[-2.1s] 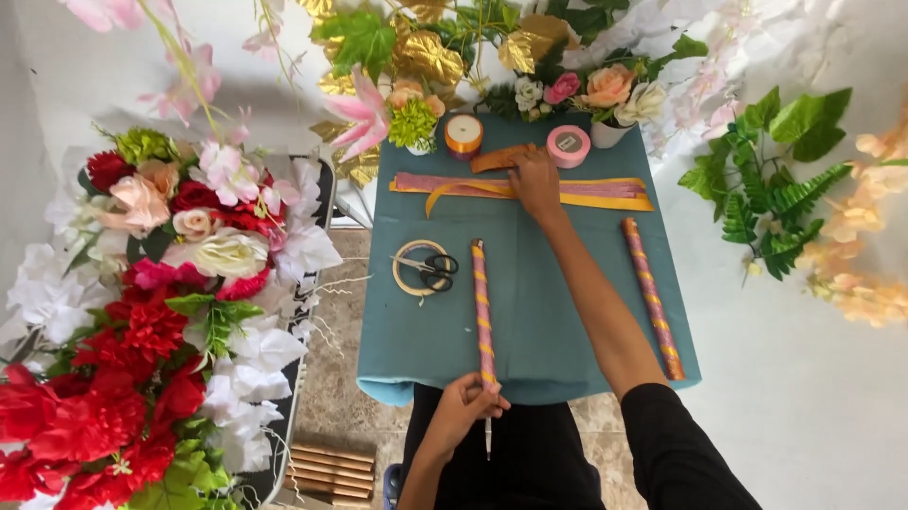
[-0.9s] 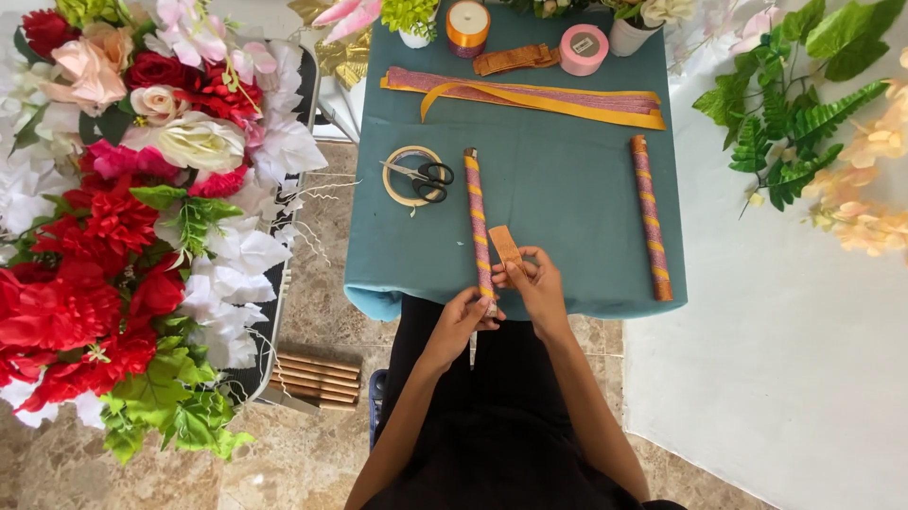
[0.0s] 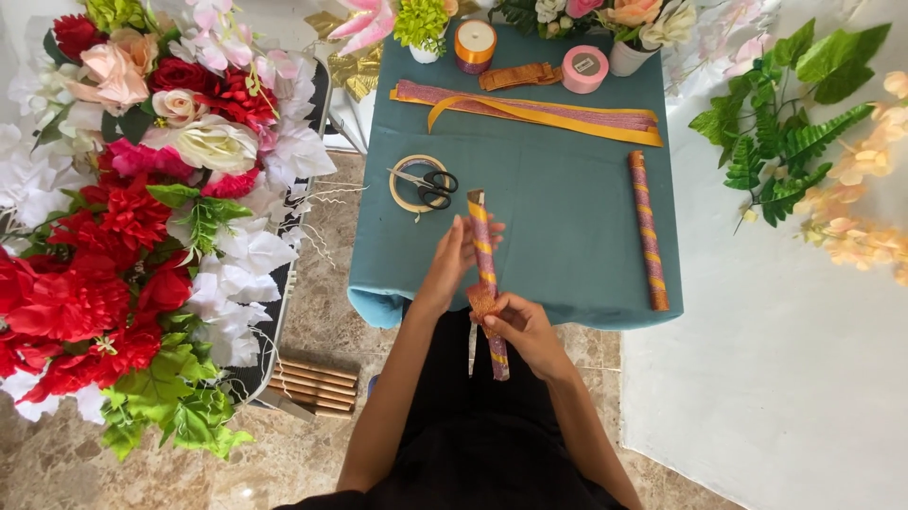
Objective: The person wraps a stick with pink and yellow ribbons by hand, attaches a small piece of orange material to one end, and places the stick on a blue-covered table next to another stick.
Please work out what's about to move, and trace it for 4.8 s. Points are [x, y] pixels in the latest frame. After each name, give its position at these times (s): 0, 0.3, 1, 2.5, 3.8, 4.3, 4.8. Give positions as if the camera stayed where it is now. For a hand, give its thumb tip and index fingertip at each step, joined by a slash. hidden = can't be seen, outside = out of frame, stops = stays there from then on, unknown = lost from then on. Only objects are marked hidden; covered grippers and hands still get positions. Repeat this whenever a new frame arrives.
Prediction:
pink and yellow ribbon-wrapped stick: [488, 283] [491, 284] [489, 323] [488, 319] [487, 321] stops
short orange ribbon piece: [481, 302] [485, 301] [540, 257] [546, 250] [547, 251] stops
left hand: [457, 217]/[494, 216] [479, 211]/[505, 220] [514, 242]/[519, 261] [525, 248]/[520, 266] [524, 249]/[520, 267] [521, 251]/[516, 270] [533, 269]/[522, 288]
right hand: [477, 319]/[489, 321] [485, 318]/[494, 320] [547, 254]/[552, 254] [553, 250]/[554, 250] [552, 252]/[554, 251] [569, 265]/[548, 250] [528, 263]/[534, 249]

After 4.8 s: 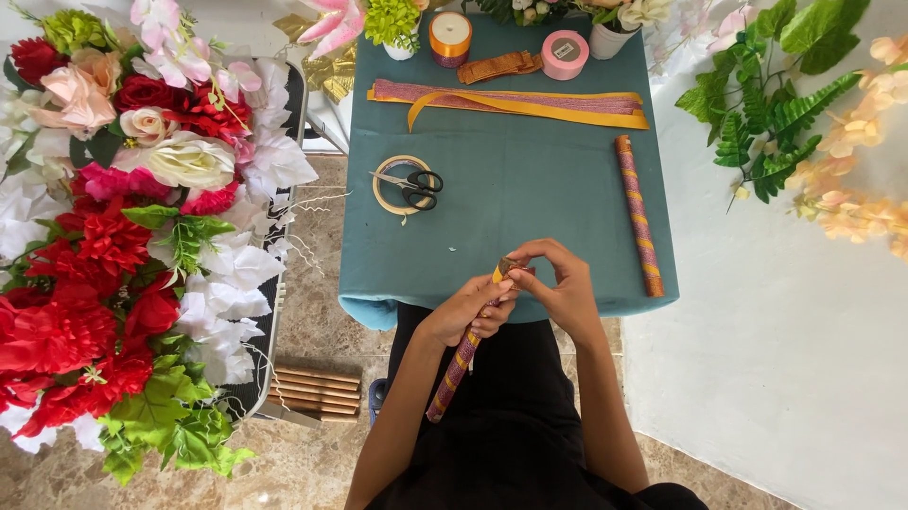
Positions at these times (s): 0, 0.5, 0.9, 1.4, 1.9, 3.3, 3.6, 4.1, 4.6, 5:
pink and yellow ribbon-wrapped stick: [470, 340] [467, 342] [470, 342] [465, 342] [455, 351] [465, 324] [468, 321] [472, 323] [470, 329] [457, 350]
short orange ribbon piece: [521, 265] [523, 264] [522, 272] [513, 269] [498, 275] [488, 249] [490, 246] [494, 246] [494, 249] [487, 268]
left hand: [513, 277]/[503, 297] [515, 283]/[504, 301] [522, 291]/[513, 305] [509, 284]/[518, 293] [496, 282]/[494, 303] [473, 247]/[480, 267] [477, 246]/[483, 264] [482, 245]/[488, 264] [482, 248]/[488, 268] [475, 267]/[476, 292]
right hand: [506, 273]/[511, 258] [510, 275]/[512, 251] [516, 277]/[508, 263] [507, 272]/[500, 257] [493, 274]/[484, 259] [288, 321]/[294, 319] [301, 302]/[310, 298] [301, 299]/[310, 297] [300, 303]/[304, 300] [380, 314]/[382, 312]

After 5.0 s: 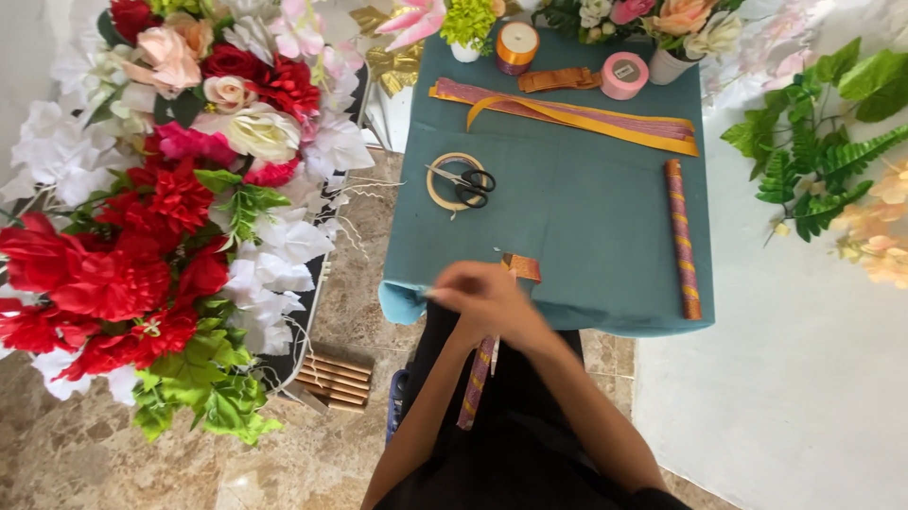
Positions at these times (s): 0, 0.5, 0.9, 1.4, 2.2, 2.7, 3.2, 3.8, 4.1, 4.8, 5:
pink and yellow ribbon-wrapped stick: [487, 343] [490, 339] [489, 339] [489, 339] [489, 340] [503, 324] [518, 295] [521, 289] [516, 285] stops
short orange ribbon piece: [525, 266] [535, 265] [533, 265] [533, 265] [534, 266] [546, 250] [550, 218] [556, 209] stops
left hand: [513, 264]/[511, 288] [526, 274]/[530, 288] [526, 275]/[532, 289] [527, 276]/[529, 290] [528, 277]/[530, 292] [547, 259]/[546, 277] [548, 224]/[551, 242] [544, 210]/[554, 230] stops
right hand: [427, 295]/[428, 293] [529, 262]/[531, 264] [525, 262]/[530, 265] [526, 262]/[532, 266] [522, 264]/[542, 263] [537, 244]/[533, 235] [537, 213]/[536, 206] [551, 203]/[544, 195] [553, 209]/[553, 197] stops

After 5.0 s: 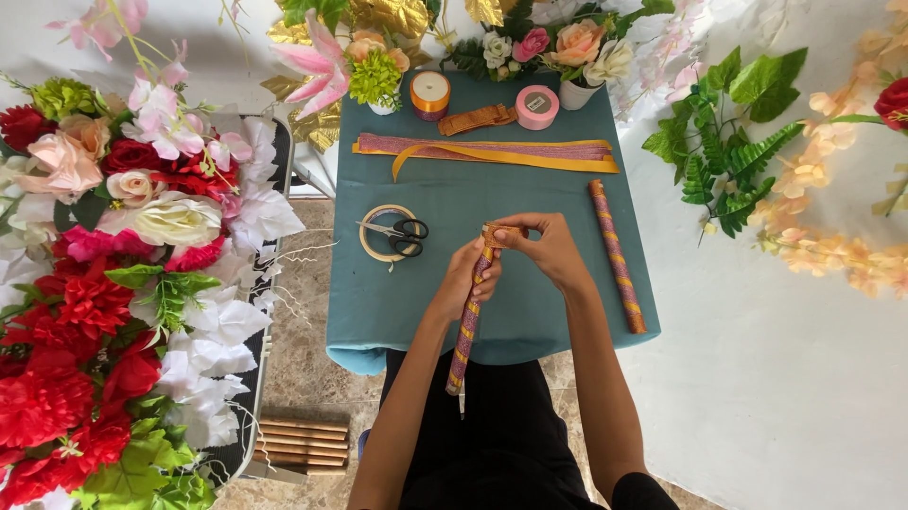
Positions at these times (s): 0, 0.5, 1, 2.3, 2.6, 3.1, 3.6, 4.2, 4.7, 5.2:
left hand: [483, 235]/[500, 254] [482, 240]/[498, 259] [481, 238]/[496, 258] [484, 242]/[497, 264] [481, 240]/[497, 266] [490, 255]/[488, 246] [476, 249]/[491, 244] stops

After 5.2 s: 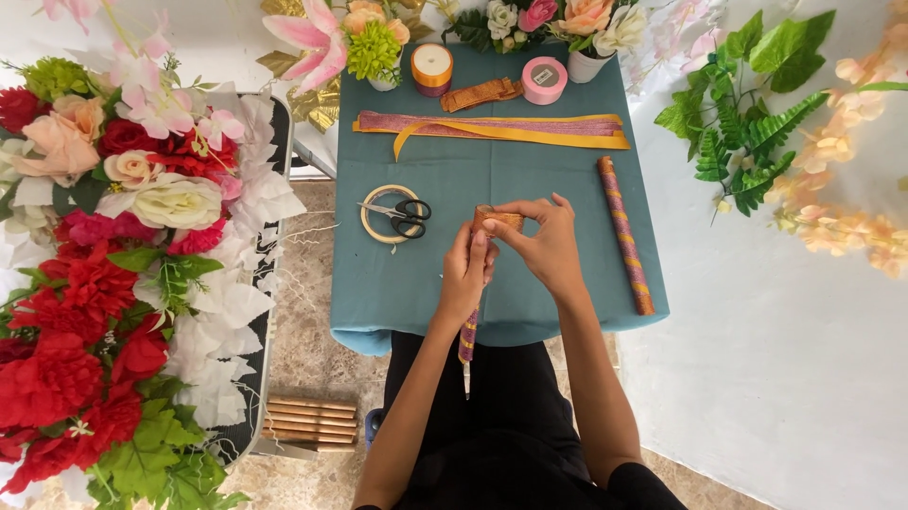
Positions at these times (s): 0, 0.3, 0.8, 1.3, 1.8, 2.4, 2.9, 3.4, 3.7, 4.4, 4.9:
pink and yellow ribbon-wrapped stick: [474, 285] [474, 287] [478, 295] [473, 301] [471, 307] [469, 288] [463, 288] [466, 290] [467, 290] [471, 301] [468, 288]
short orange ribbon piece: [497, 218] [492, 220] [492, 223] [487, 226] [483, 230] [483, 223] [473, 222] [475, 224] [475, 224] [479, 231] [478, 224]
left hand: [479, 233]/[495, 232] [474, 230]/[493, 230] [474, 231]/[497, 244] [470, 232]/[491, 252] [464, 234]/[491, 257] [476, 236]/[493, 250] [463, 235]/[481, 251] [469, 237]/[485, 253] stops
right hand: [482, 226]/[489, 213] [484, 223]/[491, 213] [486, 226]/[493, 215] [478, 229]/[484, 216] [474, 235]/[479, 227] [478, 231]/[489, 222] [482, 230]/[489, 224] [486, 226]/[492, 229] [487, 226]/[493, 231] [482, 238]/[470, 225] [479, 228]/[472, 220]

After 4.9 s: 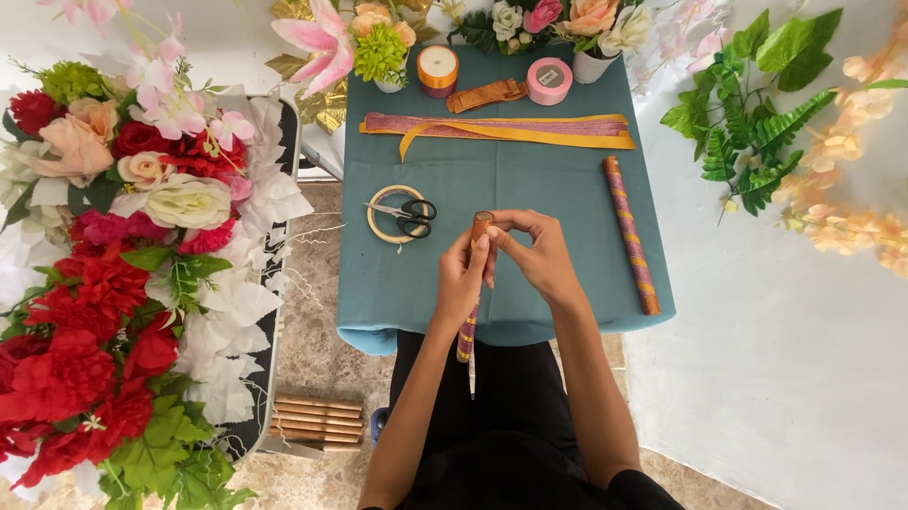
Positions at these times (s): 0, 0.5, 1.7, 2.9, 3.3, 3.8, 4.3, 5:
pink and yellow ribbon-wrapped stick: [472, 288] [469, 296] [467, 295] [475, 311] [475, 311] [481, 311] stops
short orange ribbon piece: [482, 224] [478, 223] [461, 227] [493, 235] [495, 235] [503, 235] stops
left hand: [486, 234]/[495, 258] [477, 234]/[491, 254] [460, 233]/[476, 250] [494, 244]/[504, 266] [495, 243]/[504, 266] [502, 245]/[509, 267] [501, 241]/[509, 264] [505, 246]/[519, 266]
right hand: [483, 228]/[477, 221] [475, 227]/[472, 219] [302, 318]/[306, 317] [503, 242]/[507, 242] [500, 239]/[507, 240] [501, 239]/[493, 230] [498, 234]/[493, 224] [505, 237]/[501, 230]

